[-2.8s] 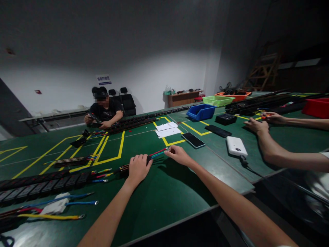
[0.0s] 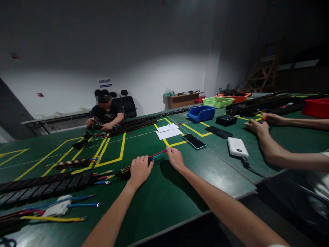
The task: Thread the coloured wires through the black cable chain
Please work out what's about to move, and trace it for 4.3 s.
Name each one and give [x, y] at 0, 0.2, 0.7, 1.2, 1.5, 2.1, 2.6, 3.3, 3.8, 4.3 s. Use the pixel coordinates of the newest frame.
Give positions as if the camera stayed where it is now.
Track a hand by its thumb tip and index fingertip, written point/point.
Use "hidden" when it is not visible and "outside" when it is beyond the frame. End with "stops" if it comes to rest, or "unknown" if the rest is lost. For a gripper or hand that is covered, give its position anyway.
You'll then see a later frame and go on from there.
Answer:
right hand: [168, 146]/[168, 156] [168, 146]/[168, 156] [167, 147]/[168, 155] [167, 147]/[168, 155] [167, 147]/[168, 155] [173, 141]/[174, 149] [171, 143]/[172, 153] [168, 144]/[165, 148] [166, 150]/[164, 144] [168, 152]/[164, 146]

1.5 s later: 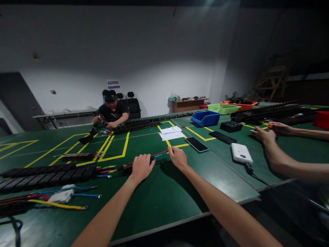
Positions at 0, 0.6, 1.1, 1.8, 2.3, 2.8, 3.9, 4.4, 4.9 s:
right hand: [169, 147]/[169, 155] [176, 141]/[176, 150] [173, 143]/[174, 153] [171, 144]/[168, 149] [168, 149]/[166, 144] [170, 152]/[166, 145] [171, 150]/[167, 145] [171, 150]/[168, 145] [168, 148]/[167, 144]

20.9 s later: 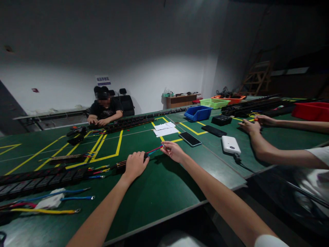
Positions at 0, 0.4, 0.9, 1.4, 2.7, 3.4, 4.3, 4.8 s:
right hand: [164, 146]/[162, 142] [164, 146]/[162, 142] [161, 144]/[161, 142] [162, 145]/[161, 143] [163, 146]/[162, 144] [162, 144]/[165, 149] [162, 144]/[167, 151] [163, 147]/[162, 146]

